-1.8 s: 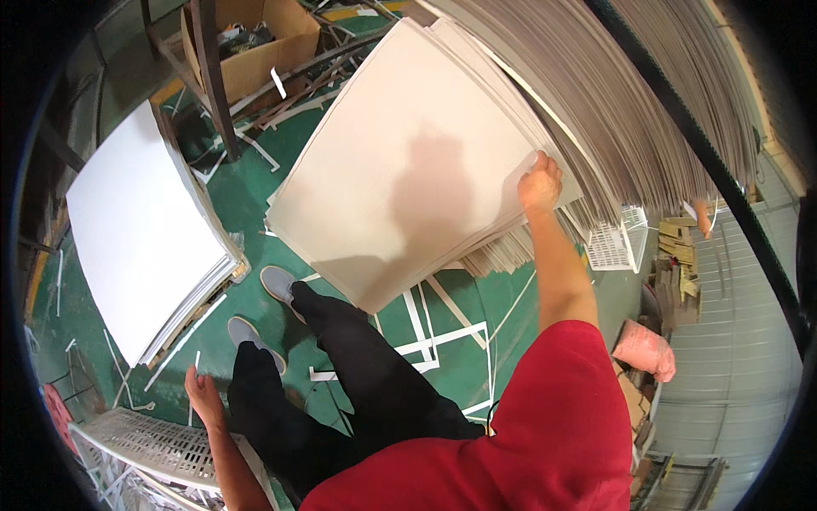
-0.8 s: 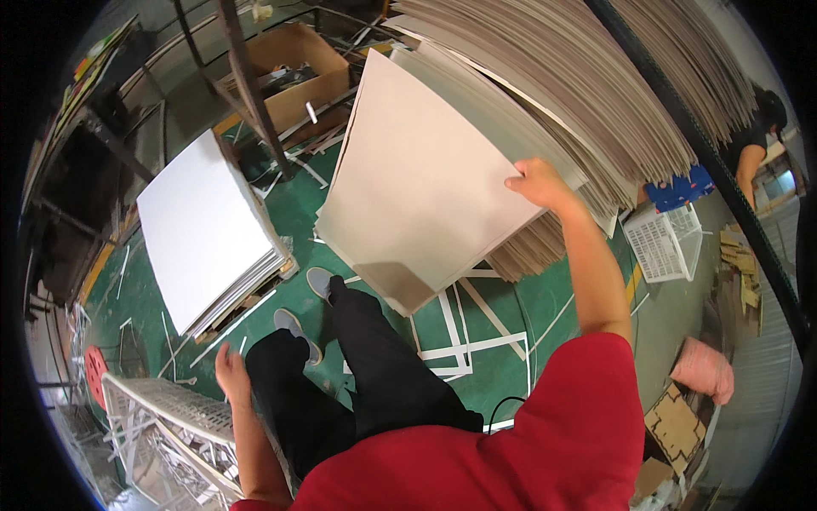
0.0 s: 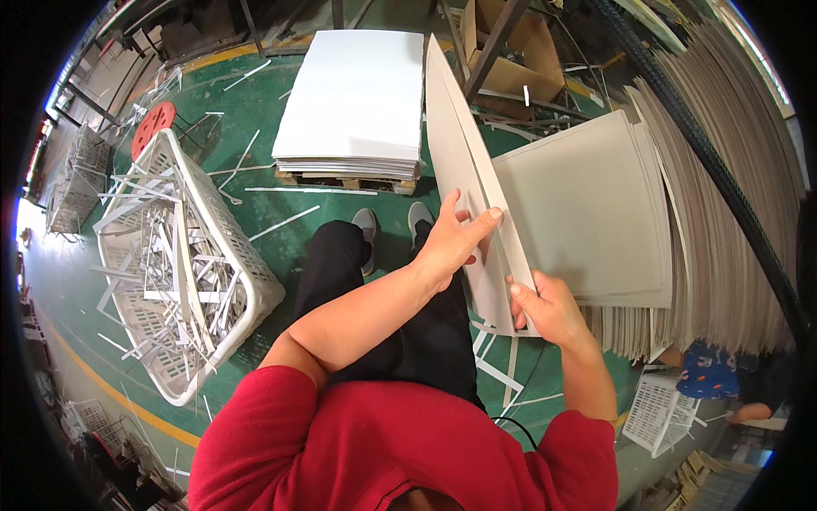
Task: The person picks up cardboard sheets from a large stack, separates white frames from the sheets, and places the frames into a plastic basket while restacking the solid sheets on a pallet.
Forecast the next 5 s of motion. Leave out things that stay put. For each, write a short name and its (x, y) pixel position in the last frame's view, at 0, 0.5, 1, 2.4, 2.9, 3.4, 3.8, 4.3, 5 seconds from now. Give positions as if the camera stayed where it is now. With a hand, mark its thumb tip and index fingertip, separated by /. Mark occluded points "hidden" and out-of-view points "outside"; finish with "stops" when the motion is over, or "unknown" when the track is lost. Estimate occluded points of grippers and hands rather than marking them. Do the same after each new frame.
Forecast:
white and grey cardboard sheet: (462, 192) (442, 195) (439, 175) (391, 251) (432, 279) (434, 284) (426, 268) (397, 267) (410, 247)
white cardboard frame: (485, 172) (502, 163) (474, 162) (613, 79) hidden (195, 296) (271, 271) (230, 264) (235, 240)
left hand: (494, 216)/(452, 197) (467, 223)/(447, 183) (480, 214)/(476, 193) (290, 298)/(311, 246) (350, 302)/(368, 261) (346, 307)/(359, 270) (342, 308)/(353, 271) (354, 312)/(368, 280) (391, 352)/(406, 310)
right hand: (516, 289)/(510, 288) (551, 263)/(554, 273) (526, 273)/(530, 281) (634, 168)/(639, 175) outside (196, 255)/(178, 252) (234, 232)/(237, 230) (169, 218)/(140, 229) (537, 332)/(540, 325)

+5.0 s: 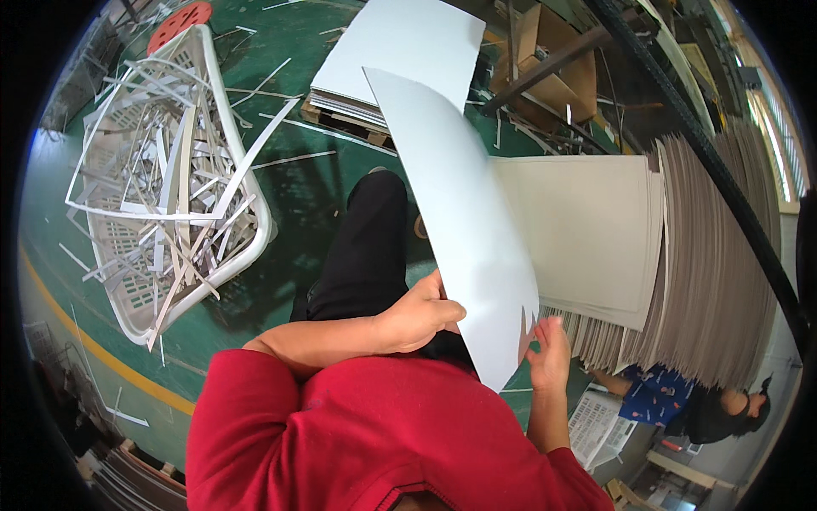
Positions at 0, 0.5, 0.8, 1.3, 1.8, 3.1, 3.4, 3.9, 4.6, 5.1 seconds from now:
white and grey cardboard sheet: (462, 217) (470, 189) (444, 119) (431, 63) (419, 51) (413, 41) (415, 44) (411, 66) (413, 76) (412, 78)
left hand: (466, 314)/(482, 276) (462, 282)/(474, 252) (438, 209)/(441, 182) (404, 136)/(403, 129) (334, 107)/(337, 110) (332, 105)/(332, 111) (333, 104)/(333, 111) (308, 82)/(293, 75) (316, 84)/(300, 81) (320, 83)/(304, 83)
right hand: (558, 322)/(553, 317) (548, 299)/(528, 286) (519, 229)/(510, 224) (472, 149)/(467, 149) (453, 146)/(462, 145) (448, 123)/(459, 124) (449, 122)/(459, 127) (450, 121)/(459, 126) (454, 116)/(462, 122) (450, 113)/(457, 125)

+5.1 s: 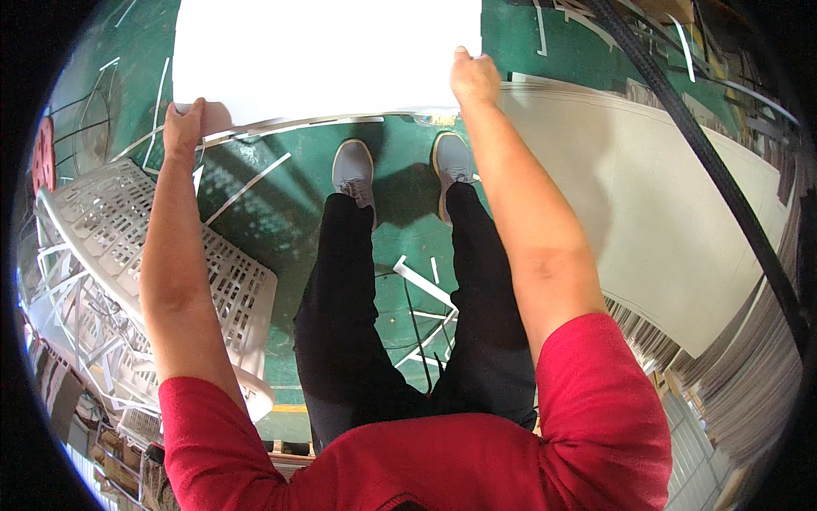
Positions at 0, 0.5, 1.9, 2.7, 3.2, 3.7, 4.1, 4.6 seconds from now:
white and grey cardboard sheet: (325, 38) (351, 5) outside stops
white and grey cardboard sheet: (645, 204) (645, 204) (645, 204) (645, 204) (645, 204) (630, 193) (628, 206) (675, 246)
white cardboard frame: hidden hidden (727, 291) (656, 380) (539, 374) (504, 347) (503, 341) (516, 374)
left hand: (200, 97)/(185, 104) (211, 93)/(179, 88) (322, 280)/(315, 251) (516, 388)/(515, 342) (536, 402)/(539, 386) (514, 391)/(513, 375) (520, 392)/(513, 360) (530, 409)/(517, 366)
right hand: (452, 48)/(471, 59) (454, 75)/(479, 78) (680, 335)/(695, 334) (601, 420)/(607, 413) (663, 329)/(674, 323) (679, 323)/(692, 320) (687, 330)/(689, 318) (709, 383)/(710, 369)

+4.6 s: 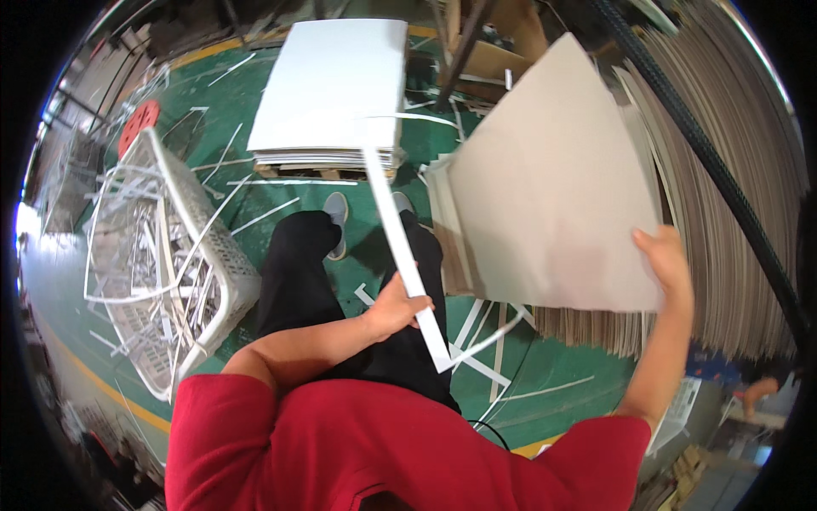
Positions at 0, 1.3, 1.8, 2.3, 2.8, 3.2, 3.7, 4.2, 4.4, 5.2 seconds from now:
white and grey cardboard sheet: (562, 198) (290, 133) (301, 227) (306, 147) (329, 148) (326, 147) (331, 94) stops
white cardboard frame: (402, 249) (450, 344) (450, 344) (450, 344) hidden hidden hidden hidden hidden hidden
left hand: (430, 302)/(414, 267) (214, 190)/(248, 180) (186, 248)/(208, 229) (194, 244)/(209, 202) (215, 193)/(228, 180) (233, 208)/(239, 197) (253, 115)/(252, 112) (259, 111)/(257, 111) (254, 122)/(253, 120) (269, 123)/(257, 114)
right hand: (638, 235)/(638, 235) (603, 221)/(563, 167) (463, 239)/(447, 228) (552, 195)/(569, 165) (521, 177)/(514, 184) (468, 159)/(466, 169) (427, 117)/(425, 126) (402, 123)/(406, 129) stops

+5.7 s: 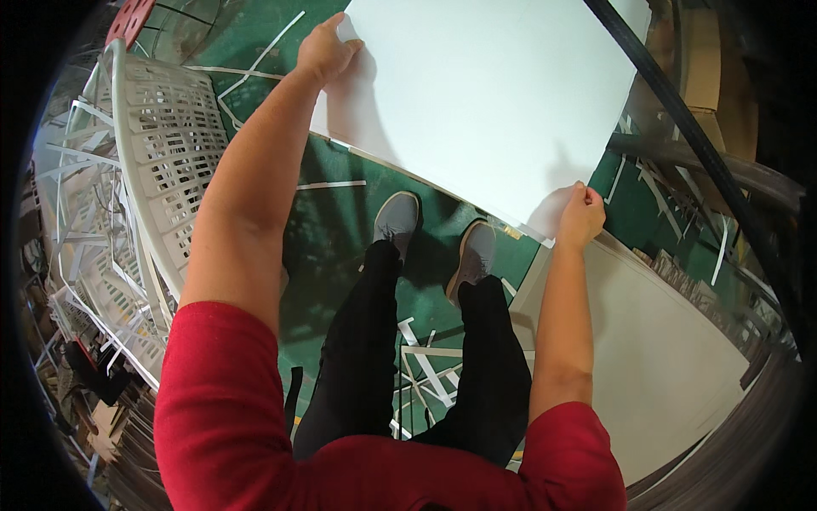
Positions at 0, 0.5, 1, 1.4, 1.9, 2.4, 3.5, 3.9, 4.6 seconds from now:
white and grey cardboard sheet: (472, 89) (472, 94) (468, 103) (473, 109) (474, 123) (476, 131) (543, 85) stops
left hand: (358, 42)/(340, 16) (358, 44)/(340, 16) (352, 44)/(336, 16) (351, 42)/(333, 16) (349, 39)/(334, 15) (352, 44)/(331, 21) (396, 160)/(396, 130) (422, 428)/(446, 388) (398, 387)/(414, 343)
right hand: (577, 185)/(585, 188) (575, 189)/(584, 192) (571, 189)/(581, 192) (571, 190)/(580, 190) (572, 192)/(581, 192) (568, 189)/(581, 189) (556, 255)/(581, 244) (612, 431)/(628, 428) (627, 459)/(636, 460)

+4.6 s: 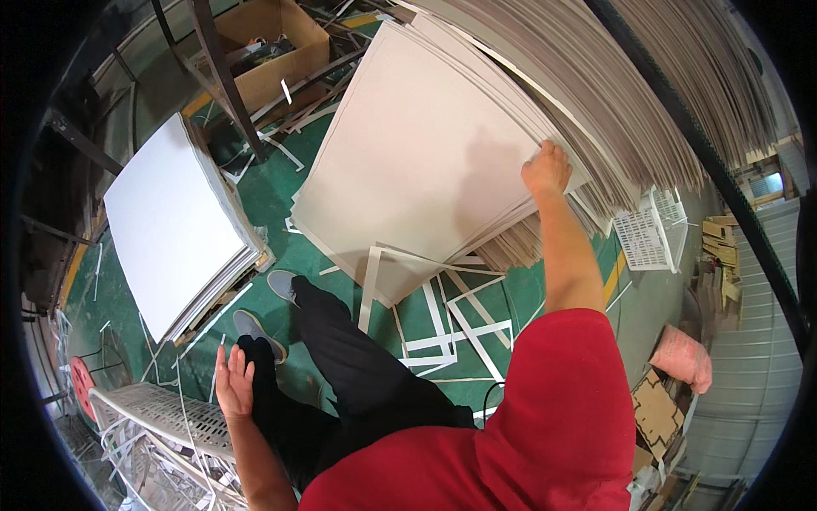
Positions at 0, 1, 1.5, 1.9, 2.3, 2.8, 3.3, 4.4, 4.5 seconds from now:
white and grey cardboard sheet: (415, 160) (415, 160) (415, 160) (414, 165) (398, 177) (388, 165) (373, 87) (126, 248) (135, 261)
white cardboard frame: (485, 92) (330, 303) (355, 327) (376, 349) (372, 360) (400, 339) (444, 293) (319, 254) (319, 254)
left hand: (219, 366)/(221, 347) (236, 370)/(235, 353) (244, 370)/(241, 354) (258, 367)/(255, 353) (236, 361)/(250, 344) (276, 340)/(269, 322) (321, 333)/(315, 315) (257, 388)/(254, 356) (241, 388)/(237, 353)
right hand: (531, 163)/(542, 149) (428, 366)/(425, 353) (484, 237)/(488, 221) (512, 175)/(525, 154) (502, 167)/(512, 160) (479, 174)/(488, 156) (642, 140)/(639, 125) (179, 308)/(155, 308) (195, 305)/(168, 306)

